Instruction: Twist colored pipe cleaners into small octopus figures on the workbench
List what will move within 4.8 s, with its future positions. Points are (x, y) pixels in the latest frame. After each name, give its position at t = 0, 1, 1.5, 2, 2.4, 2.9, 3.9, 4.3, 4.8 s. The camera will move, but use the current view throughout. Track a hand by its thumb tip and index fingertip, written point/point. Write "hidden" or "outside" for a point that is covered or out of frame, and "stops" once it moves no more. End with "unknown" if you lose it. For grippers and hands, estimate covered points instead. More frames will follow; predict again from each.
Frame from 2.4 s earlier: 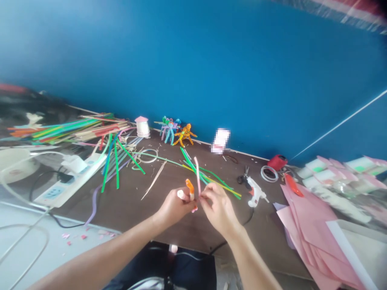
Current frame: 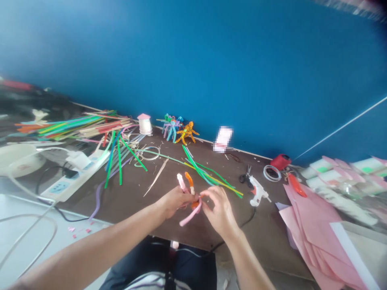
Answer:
pink and orange pipe cleaner figure: (194, 198) (198, 199) (196, 195) (197, 196) (197, 193) (197, 190) (197, 193) stops
right hand: (204, 201)/(201, 196) (205, 197)/(209, 206) (210, 195)/(206, 191) (208, 199)/(205, 198) (204, 194)/(201, 198) (203, 198)/(197, 197) (206, 197)/(203, 196) (207, 192)/(205, 200) (209, 196)/(204, 191)

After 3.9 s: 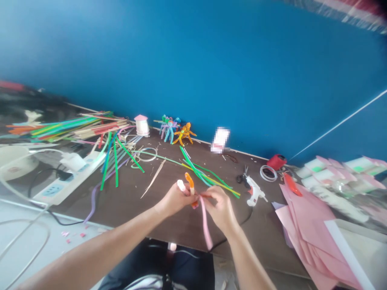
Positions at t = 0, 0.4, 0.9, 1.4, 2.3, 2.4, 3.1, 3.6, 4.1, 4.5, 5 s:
pink and orange pipe cleaner figure: (194, 194) (195, 195) (194, 197) (194, 194) (197, 204) (195, 206) (196, 205) (196, 203) (197, 198) (196, 201) (199, 196)
left hand: (199, 197)/(198, 202) (201, 198)/(198, 205) (201, 198)/(196, 201) (201, 193)/(199, 200) (185, 183)/(184, 176) (189, 185)/(190, 179) (202, 199)/(199, 208) (200, 198)/(198, 205) (197, 194)/(196, 201) (198, 196)/(198, 195) (192, 193)/(194, 206)

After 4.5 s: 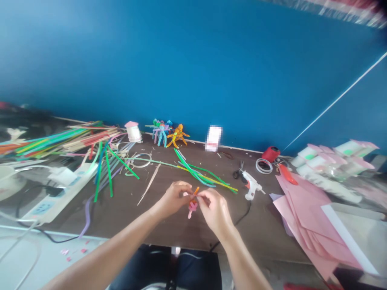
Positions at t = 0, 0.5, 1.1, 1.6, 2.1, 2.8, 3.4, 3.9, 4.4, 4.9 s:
pink and orange pipe cleaner figure: (193, 201) (195, 196) (193, 194) (193, 193) (190, 193) (194, 191) (194, 190) (194, 189) stops
left hand: (194, 196)/(195, 196) (188, 194)/(191, 207) (198, 195)/(199, 200) (199, 194)/(200, 201) (198, 193)/(198, 199) (201, 194)/(199, 195) (194, 186)/(197, 188) (195, 188)/(197, 187) (195, 187)/(197, 187) (199, 188)/(198, 186)
right hand: (201, 197)/(196, 200) (204, 192)/(201, 194) (203, 194)/(199, 196) (202, 192)/(199, 195) (200, 191)/(198, 196) (201, 191)/(201, 195) (204, 188)/(204, 194) (203, 189)/(203, 194) (204, 189)/(203, 193) (199, 186)/(200, 191)

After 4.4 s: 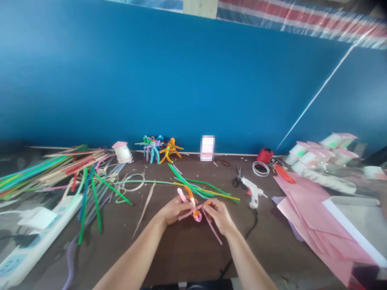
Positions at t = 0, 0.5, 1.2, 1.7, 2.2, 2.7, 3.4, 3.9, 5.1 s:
pink and orange pipe cleaner figure: (194, 207) (192, 205) (196, 192) (194, 190) (194, 190) (194, 190) (195, 191) (200, 194) (196, 191)
left hand: (194, 205)/(197, 204) (199, 206)/(198, 202) (202, 191)/(200, 194) (201, 189)/(200, 191) (201, 188)/(199, 190) (201, 190)/(199, 192) (202, 193)/(200, 196) (199, 192)/(201, 196) (203, 193)/(203, 195)
right hand: (204, 205)/(204, 210) (199, 203)/(200, 208) (201, 190)/(201, 192) (201, 189)/(201, 193) (201, 189)/(201, 192) (201, 192)/(201, 193) (201, 195)/(202, 194) (204, 188)/(206, 193) (203, 191)/(204, 192)

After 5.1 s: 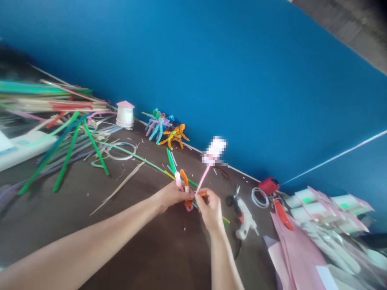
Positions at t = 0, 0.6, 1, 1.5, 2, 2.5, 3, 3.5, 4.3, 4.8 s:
pink and orange pipe cleaner figure: (188, 191) (188, 190) (187, 192) (187, 191) (185, 186) (184, 182) (187, 189) (186, 190) (187, 189) (185, 193)
bunch of green and yellow pipe cleaners: (190, 184) (190, 184) (190, 184) (190, 184) (190, 184) (198, 191) (199, 184) stops
left hand: (196, 197)/(195, 200) (196, 194)/(191, 197) (196, 197)/(192, 199) (196, 197)/(193, 199) (194, 187)/(193, 190) (186, 181)/(183, 182) (194, 191)/(190, 193) (196, 195)/(193, 199) (195, 194)/(192, 200) (194, 198)/(189, 200)
right hand: (196, 195)/(196, 197) (202, 195)/(199, 189) (197, 197)/(196, 191) (197, 197)/(195, 193) (199, 195)/(198, 191) (202, 202)/(205, 196) (201, 193)/(198, 188) (194, 201)/(194, 197) (199, 194)/(199, 196) (199, 198)/(197, 188)

